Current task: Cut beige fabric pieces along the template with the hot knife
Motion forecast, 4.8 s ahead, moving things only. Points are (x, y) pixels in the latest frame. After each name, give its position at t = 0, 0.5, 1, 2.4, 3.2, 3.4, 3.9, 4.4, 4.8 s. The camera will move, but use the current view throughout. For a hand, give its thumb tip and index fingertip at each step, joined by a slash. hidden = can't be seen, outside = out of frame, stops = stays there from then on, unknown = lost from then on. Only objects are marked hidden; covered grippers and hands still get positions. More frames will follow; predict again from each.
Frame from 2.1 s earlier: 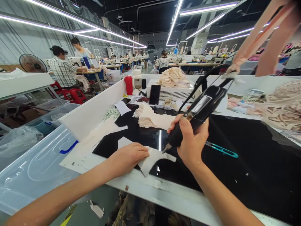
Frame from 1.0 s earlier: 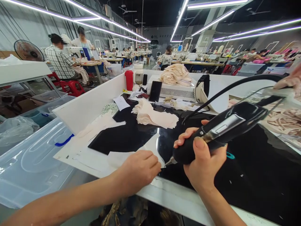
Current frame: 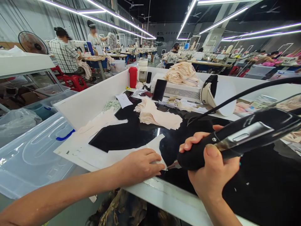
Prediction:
black hot knife: (235, 139) (223, 141) (213, 129) (213, 140) (224, 130) (219, 129) (210, 124) (218, 130) (221, 130)
beige fabric piece: (150, 148) (143, 149) (143, 148) (154, 156) (157, 171) (158, 173) (158, 173) (153, 176) (151, 174)
left hand: (161, 172)/(164, 168) (161, 173)/(164, 169) (161, 175)/(164, 169) (166, 189)/(165, 176) (156, 175)/(161, 169) (155, 175)/(160, 169) (155, 178)/(161, 170) (157, 163)/(161, 161) (153, 160)/(159, 160)
right hand: (205, 141)/(216, 129) (202, 140)/(214, 127) (195, 128)/(209, 120) (196, 140)/(209, 127) (195, 133)/(207, 124) (190, 132)/(201, 124) (186, 128)/(195, 124) (190, 133)/(202, 125) (190, 133)/(202, 126)

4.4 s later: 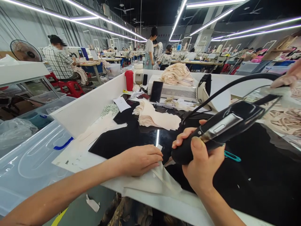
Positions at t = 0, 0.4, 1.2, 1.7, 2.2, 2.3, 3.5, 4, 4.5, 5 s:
black hot knife: (217, 131) (220, 131) (204, 127) (192, 124) (191, 121) (198, 119) outside outside outside hidden
beige fabric piece: (156, 180) (155, 178) (150, 180) (150, 179) (148, 182) (149, 181) (175, 171) (161, 148) (159, 115) (157, 119)
left hand: (159, 166)/(163, 163) (155, 164)/(161, 163) (154, 168)/(160, 165) (156, 169)/(161, 165) (156, 169)/(161, 164) (156, 167)/(161, 161) (160, 136)/(160, 130) (158, 128)/(156, 123) (147, 100)/(148, 95) (122, 112)/(120, 114)
right hand: (190, 134)/(201, 125) (190, 135)/(201, 126) (185, 129)/(197, 119) (179, 125)/(194, 117) (178, 121)/(192, 113) (181, 120)/(197, 113) (169, 146)/(165, 154) (158, 132)/(157, 139) (172, 110)/(172, 110) (171, 122)/(170, 118)

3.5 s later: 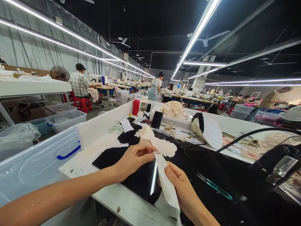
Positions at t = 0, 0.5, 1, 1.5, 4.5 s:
black hot knife: (275, 171) (275, 171) (275, 171) hidden (228, 153)
beige fabric piece: (166, 185) (157, 169) (158, 140) (157, 144) (156, 140)
left hand: (157, 155)/(158, 152) (157, 151)/(156, 147) (150, 125)/(151, 122) (127, 132)/(125, 133) (155, 190)/(159, 194)
right hand: (164, 166)/(160, 176) (157, 153)/(155, 160) (170, 138)/(170, 138) (168, 148)/(168, 145) (219, 166)/(229, 157)

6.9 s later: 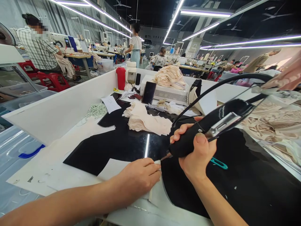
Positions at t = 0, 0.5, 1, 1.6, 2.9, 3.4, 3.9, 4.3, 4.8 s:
black hot knife: (212, 127) (212, 128) (213, 128) (207, 129) (276, 165) (276, 165) (274, 164) (279, 174) (273, 167)
beige fabric piece: (152, 191) (152, 191) (152, 192) (152, 192) (133, 162) stops
left hand: (154, 175)/(158, 179) (154, 174)/(158, 178) (153, 174)/(158, 177) (154, 174)/(159, 177) (169, 199)/(171, 189) stops
right hand: (196, 131)/(196, 121) (197, 131)/(197, 121) (194, 131)/(196, 122) (189, 132)/(192, 122) (242, 170)/(240, 148) (238, 167)/(238, 148) (237, 167)/(238, 149) (239, 175)/(239, 154) (230, 164)/(235, 148)

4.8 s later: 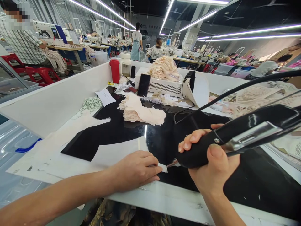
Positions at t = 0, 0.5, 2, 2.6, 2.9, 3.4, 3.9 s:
black hot knife: (238, 138) (236, 138) (217, 134) (213, 137) (225, 142) (224, 132) (214, 121)
beige fabric piece: (128, 150) (129, 149) (127, 150) (126, 150) (127, 150) (137, 152) (142, 161)
left hand: (160, 178)/(162, 171) (152, 173)/(153, 170) (152, 174)/(150, 170) (151, 174)/(151, 171) (151, 173)/(152, 169) (145, 163)/(150, 159) (144, 159)/(145, 161)
right hand: (205, 140)/(212, 128) (205, 141)/(212, 129) (191, 134)/(204, 124) (188, 139)/(197, 127) (202, 143)/(211, 129) (198, 134)/(210, 125) (198, 120)/(204, 119)

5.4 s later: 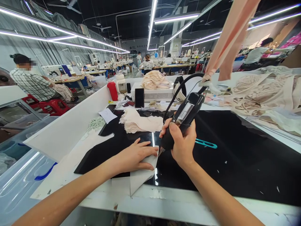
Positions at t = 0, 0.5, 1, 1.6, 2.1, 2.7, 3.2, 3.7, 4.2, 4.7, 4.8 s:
black hot knife: (182, 118) (180, 120) (182, 123) (182, 124) (182, 127) (182, 131) (191, 128) (190, 129) (194, 135) (168, 115) (163, 114)
beige fabric piece: (142, 174) (141, 173) (141, 174) (140, 175) (141, 175) (150, 172) (138, 173) (137, 173) (136, 176) stops
left hand: (153, 172)/(158, 158) (152, 171)/(158, 158) (152, 172)/(157, 159) (152, 171)/(158, 157) (152, 172)/(156, 159) (151, 171)/(150, 168) (135, 165)/(143, 171) (138, 154)/(147, 154) (137, 158)/(146, 157) (140, 159)/(146, 159) (140, 159)/(146, 159)
right hand: (169, 122)/(176, 120) (167, 123)/(173, 121) (167, 128)/(173, 127) (167, 130)/(173, 128) (166, 133)/(171, 129) (168, 134)/(173, 132) (174, 132)/(179, 124) (173, 136)/(178, 126) (176, 140)/(181, 128) (155, 119)/(163, 113) (152, 118)/(159, 112)

